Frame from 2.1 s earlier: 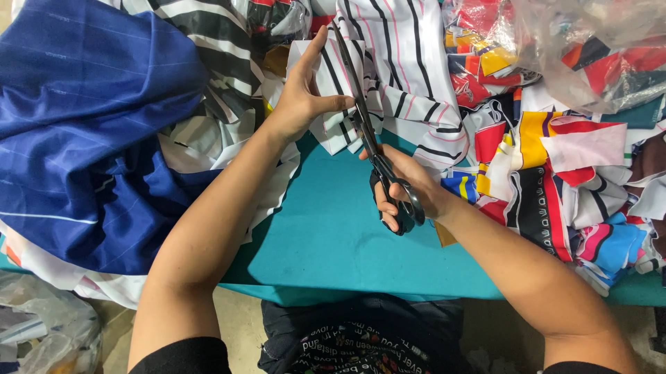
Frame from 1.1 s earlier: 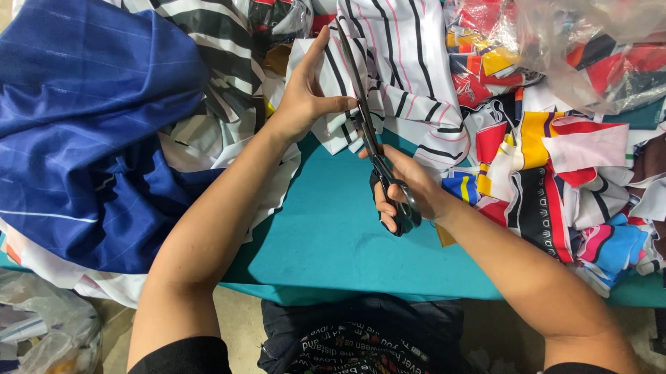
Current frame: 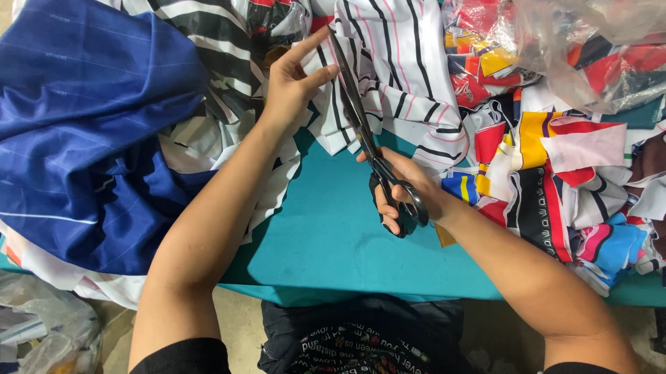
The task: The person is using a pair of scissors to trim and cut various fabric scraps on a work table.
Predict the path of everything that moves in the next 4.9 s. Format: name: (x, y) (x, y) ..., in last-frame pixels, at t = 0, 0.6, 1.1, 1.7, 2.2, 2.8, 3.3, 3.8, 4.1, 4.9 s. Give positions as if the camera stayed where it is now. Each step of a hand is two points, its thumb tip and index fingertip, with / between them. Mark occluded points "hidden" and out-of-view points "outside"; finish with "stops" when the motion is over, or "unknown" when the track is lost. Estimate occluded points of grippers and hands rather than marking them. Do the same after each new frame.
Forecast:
left hand: (333, 71)/(327, 32) (327, 67)/(319, 27) (335, 79)/(325, 23) (339, 93)/(332, 25) (343, 97)/(332, 22) (335, 77)/(327, 23) (311, 48)/(310, 21) (291, 48)/(314, 31) (295, 42)/(309, 26) (289, 26)/(304, 15)

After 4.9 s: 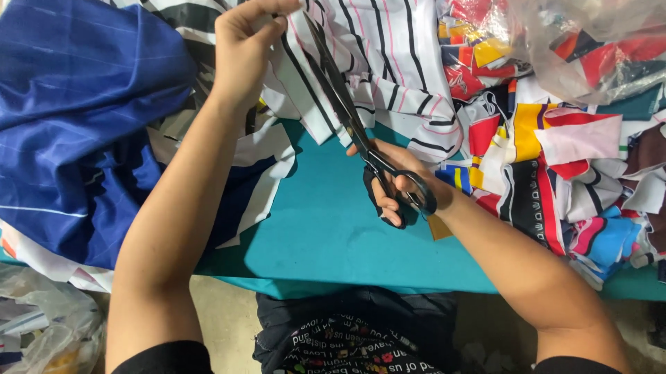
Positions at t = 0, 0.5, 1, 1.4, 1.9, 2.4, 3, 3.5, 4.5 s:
left hand: (281, 19)/(296, 7) (296, 42)/(301, 19) (298, 49)/(295, 17) (297, 51)/(301, 16) (308, 71)/(303, 14) (319, 89)/(313, 20) (320, 74)/(315, 27) (319, 82)/(314, 22) (323, 91)/(316, 22)
right hand: (400, 185)/(352, 157) (392, 199)/(348, 164) (388, 202)/(343, 165) (388, 200)/(344, 164) (387, 202)/(343, 163) (386, 200)/(345, 165) (385, 200)/(348, 167) (386, 205)/(349, 172) (385, 199)/(346, 164)

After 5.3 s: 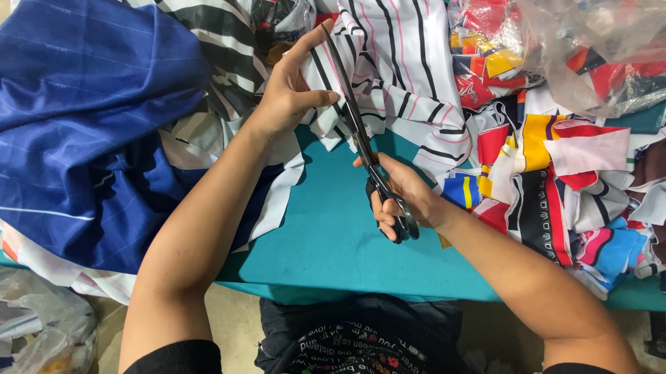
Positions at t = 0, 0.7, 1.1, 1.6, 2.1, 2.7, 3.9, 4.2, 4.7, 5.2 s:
left hand: (334, 97)/(328, 26) (331, 73)/(326, 32) (334, 78)/(328, 33) (337, 89)/(322, 20) (335, 93)/(324, 25) (334, 96)/(324, 24) (330, 77)/(323, 26) (339, 90)/(323, 23) stops

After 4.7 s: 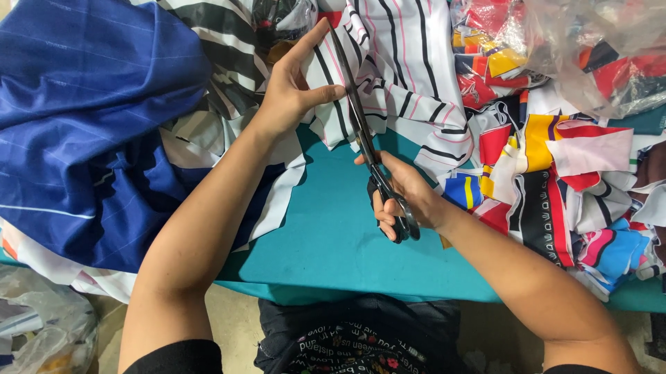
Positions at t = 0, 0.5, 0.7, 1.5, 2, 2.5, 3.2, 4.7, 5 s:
left hand: (340, 90)/(323, 22) (338, 90)/(320, 21) (335, 82)/(322, 21) (335, 83)/(323, 24) (338, 89)/(326, 25) (338, 90)/(326, 23) (340, 92)/(326, 24) (328, 77)/(319, 21) (336, 90)/(325, 21)
right hand: (389, 205)/(356, 166) (377, 211)/(353, 165) (379, 212)/(352, 164) (385, 214)/(354, 167) (381, 212)/(354, 166) (378, 212)/(353, 167) (374, 212)/(352, 165) (377, 214)/(351, 167) (381, 216)/(353, 165)

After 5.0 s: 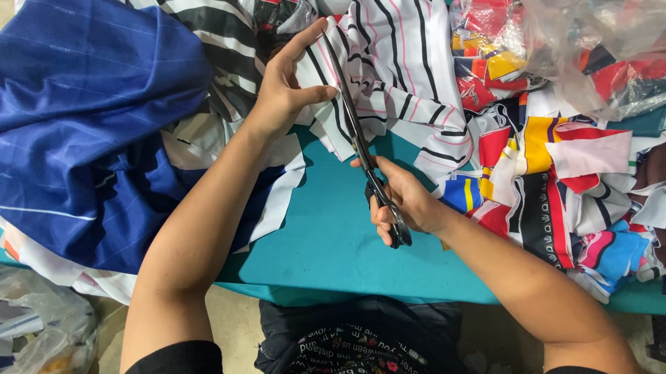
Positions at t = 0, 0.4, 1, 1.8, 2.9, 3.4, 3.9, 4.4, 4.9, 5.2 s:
left hand: (335, 91)/(324, 23) (334, 90)/(319, 18) (332, 91)/(318, 21) (331, 94)/(318, 20) (318, 56)/(327, 61) (311, 49)/(320, 50) (322, 61)/(333, 57) (333, 67)/(338, 65) stops
right hand: (380, 217)/(352, 166) (382, 214)/(353, 166) (381, 211)/(351, 166) (370, 216)/(350, 166) (378, 211)/(350, 168) (379, 205)/(351, 166) (371, 207)/(349, 172) (366, 209)/(351, 174) (363, 208)/(351, 171) (359, 202)/(349, 167)

